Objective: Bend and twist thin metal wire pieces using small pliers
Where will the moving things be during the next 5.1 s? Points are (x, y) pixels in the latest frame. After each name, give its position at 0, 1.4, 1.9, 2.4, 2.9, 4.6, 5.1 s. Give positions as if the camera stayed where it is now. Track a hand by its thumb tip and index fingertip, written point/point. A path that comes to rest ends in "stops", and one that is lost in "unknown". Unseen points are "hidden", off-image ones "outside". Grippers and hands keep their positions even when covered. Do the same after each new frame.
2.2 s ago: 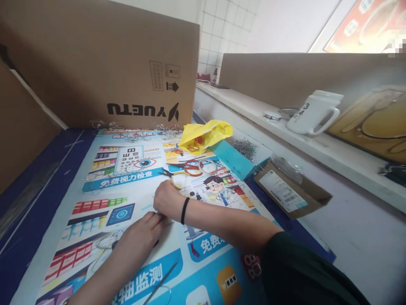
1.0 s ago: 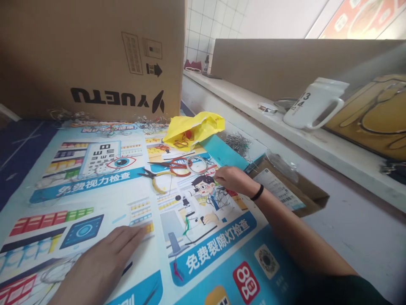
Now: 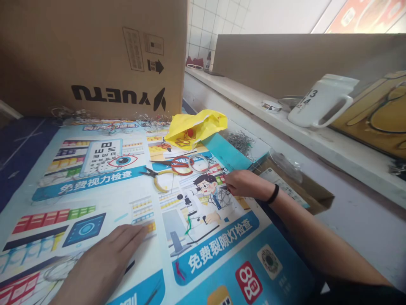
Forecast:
coil of thin silver wire: (199, 164) (199, 164) (199, 164) (199, 164) (199, 164) (210, 183) (210, 183)
right hand: (231, 184)/(232, 189) (221, 173)/(223, 176) (225, 173)/(227, 176) (220, 183)/(224, 188) (218, 180)/(220, 185) (221, 192)/(220, 199) unknown

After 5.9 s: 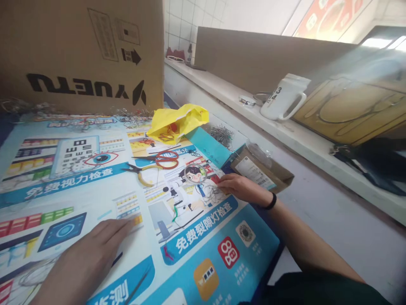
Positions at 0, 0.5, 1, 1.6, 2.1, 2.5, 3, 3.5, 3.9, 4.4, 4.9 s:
short bent wire piece: hidden hidden hidden (212, 183) (216, 189) (166, 201) (115, 223) (109, 226) (105, 229) (113, 221) (117, 220)
left hand: (121, 246)/(137, 223) (120, 246)/(137, 223) (119, 247)/(136, 224) (120, 246)/(136, 223) (119, 246)/(136, 224) (115, 233)/(128, 221) (106, 228)/(112, 230) (109, 227)/(108, 233) (107, 227)/(102, 236) (110, 226)/(112, 225) (112, 227)/(114, 225)
right hand: (225, 188)/(217, 190) (225, 207)/(217, 208) (208, 197)/(211, 202) (219, 188)/(220, 193) (221, 193)/(222, 195) (172, 207)/(171, 212) (127, 218)/(127, 221) (110, 225)/(117, 225) (105, 231)/(115, 227) (122, 218)/(119, 216) (222, 202)/(215, 204)

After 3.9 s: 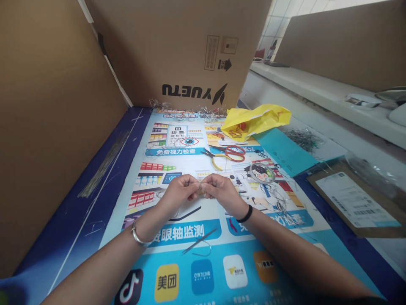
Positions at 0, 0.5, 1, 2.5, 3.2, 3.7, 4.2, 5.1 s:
short bent wire piece: (200, 185) (199, 184) (200, 184) (200, 184) (201, 186) (201, 185) (225, 208) (211, 193)
short thin wire piece: hidden hidden hidden hidden (296, 198) (293, 195) (242, 204) (214, 194)
left hand: (203, 184)/(198, 188) (198, 185)/(196, 186) (198, 187)/(196, 187) (199, 188)/(197, 186) (200, 188)/(197, 186) (200, 189)/(198, 187) (220, 198)/(222, 207) (203, 197)/(211, 197)
right hand: (202, 185)/(204, 187) (209, 183)/(206, 181) (298, 209)/(287, 208) (287, 212)/(285, 216) (305, 204)/(299, 204) (298, 203)/(293, 203) (253, 207)/(245, 203) (216, 194)/(214, 198)

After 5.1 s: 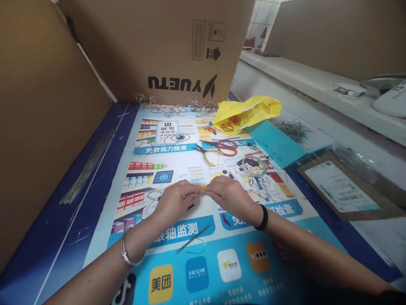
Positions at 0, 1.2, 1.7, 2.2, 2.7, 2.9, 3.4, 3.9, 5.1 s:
short bent wire piece: (202, 190) (199, 188) (200, 188) (194, 186) stops
short thin wire piece: hidden hidden hidden hidden hidden hidden hidden (282, 182) (270, 192)
left hand: (194, 194)/(202, 194) (200, 187)/(198, 191) (200, 189)/(195, 194) (194, 187)/(192, 187) (193, 187)/(191, 185) (193, 186)/(190, 183) (192, 185)/(191, 183) stops
right hand: (207, 191)/(205, 195) (200, 189)/(202, 194) (201, 193)/(199, 197) (270, 189)/(264, 192) unknown

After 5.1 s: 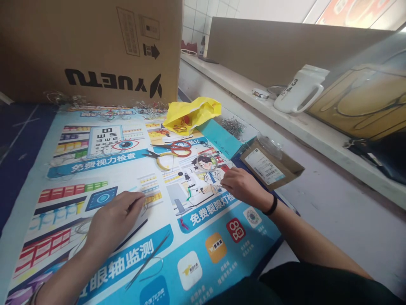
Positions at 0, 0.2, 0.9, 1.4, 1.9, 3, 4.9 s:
short bent wire piece: (146, 197) (145, 196) (162, 206) (153, 204) (151, 203) (82, 178) (153, 206)
short thin wire piece: (220, 184) (214, 191) (164, 207) (155, 204) (153, 203) (161, 200) hidden
left hand: (143, 201)/(144, 197) (143, 201)/(145, 197) (156, 211)/(164, 203) (149, 206)/(146, 211) (151, 204)/(147, 209) (80, 177)/(82, 179) (153, 211)/(151, 210)
right hand: (223, 184)/(225, 188) (216, 193)/(221, 197) (168, 209)/(172, 210) (155, 209)/(160, 208) (153, 207)/(158, 206) (166, 199)/(166, 202) unknown

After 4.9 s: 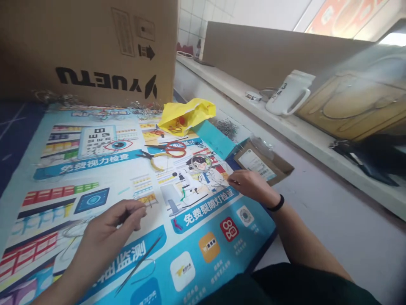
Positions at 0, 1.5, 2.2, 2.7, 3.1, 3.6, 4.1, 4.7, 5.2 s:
short bent wire piece: (145, 206) (144, 203) (149, 214) (147, 207) (146, 208) (146, 208) (64, 213) (75, 212) (76, 211)
left hand: (145, 211)/(143, 210) (143, 208)/(141, 206) (149, 216)/(152, 223) (144, 212)/(144, 216) (146, 209)/(145, 214) (143, 206)/(141, 213) (60, 220)/(53, 228) (60, 236)/(66, 233) (68, 228)/(69, 230)

